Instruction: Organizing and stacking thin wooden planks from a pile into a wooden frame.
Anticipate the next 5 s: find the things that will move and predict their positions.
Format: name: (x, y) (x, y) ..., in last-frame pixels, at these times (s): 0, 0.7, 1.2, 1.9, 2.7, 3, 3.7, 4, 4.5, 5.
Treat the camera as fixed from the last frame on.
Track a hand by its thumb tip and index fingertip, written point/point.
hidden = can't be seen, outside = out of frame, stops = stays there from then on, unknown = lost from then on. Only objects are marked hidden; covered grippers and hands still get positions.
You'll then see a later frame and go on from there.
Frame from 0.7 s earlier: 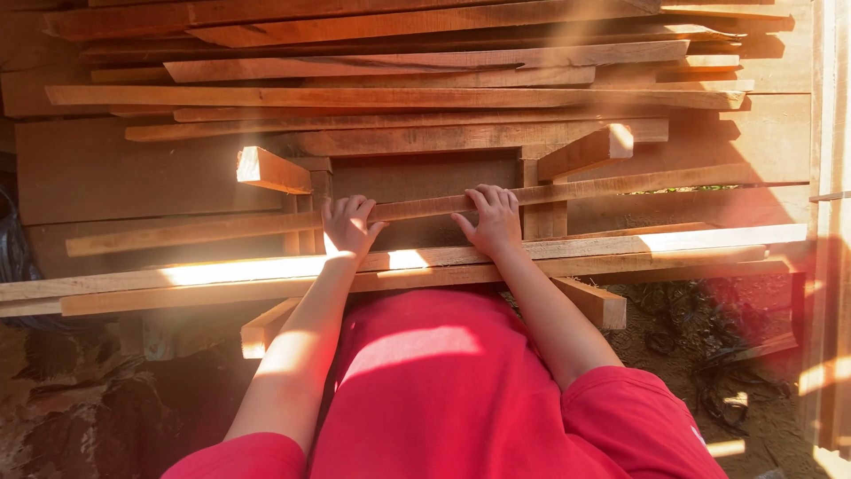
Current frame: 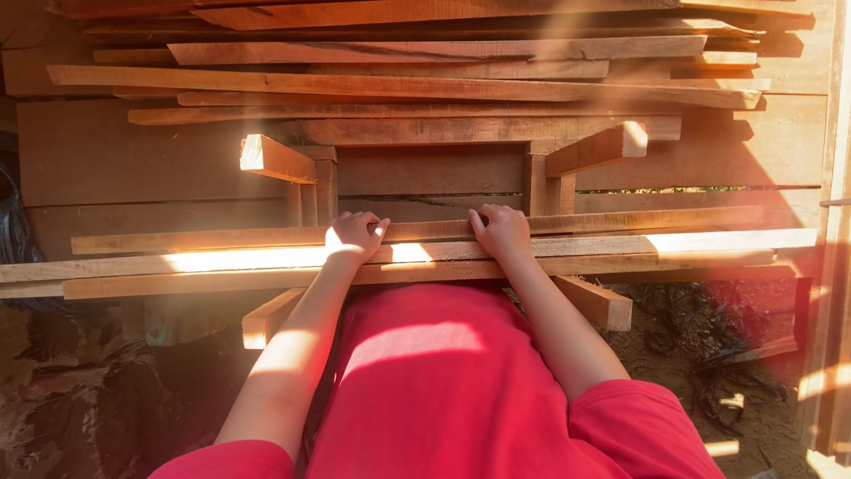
long thin wooden plank: (420, 230) (423, 233) (429, 244) (432, 250) (432, 255) (430, 252) stops
left hand: (386, 224)/(376, 227) (389, 222)/(375, 220) (392, 234)/(375, 238) (395, 262)/(379, 241) (404, 274)/(383, 243) (397, 286)/(383, 241) stops
right hand: (472, 215)/(482, 218) (460, 220)/(479, 218) (463, 240)/(486, 230) (463, 257)/(476, 237) (458, 276)/(475, 235) (461, 278)/(476, 240) (462, 273)/(475, 234) (460, 271)/(476, 233) (462, 264)/(477, 224) (460, 255)/(472, 226)

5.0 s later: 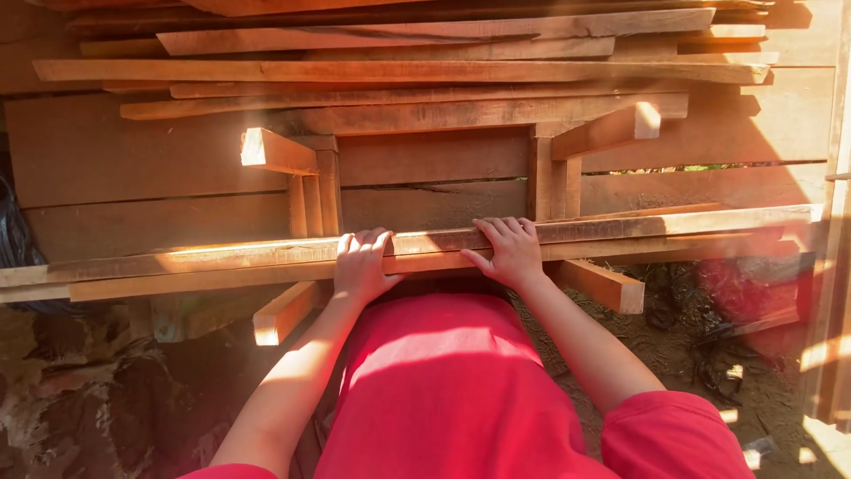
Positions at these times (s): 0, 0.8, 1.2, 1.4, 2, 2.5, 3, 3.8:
reddish-brown thin wooden plank: hidden outside outside outside outside (426, 23) (447, 165) (435, 183)
left hand: (402, 277)/(389, 230) (406, 277)/(389, 231) (426, 197)/(412, 182) (435, 101)/(422, 91) outside (367, 46)/(357, 24) (379, 205)/(369, 165) (380, 195)/(378, 189)
right hand: (463, 252)/(475, 221) (458, 238)/(467, 230) (442, 170)/(450, 164) (435, 85)/(449, 73) outside (466, 37)/(487, 16) (507, 190)/(527, 169) (455, 192)/(462, 176)

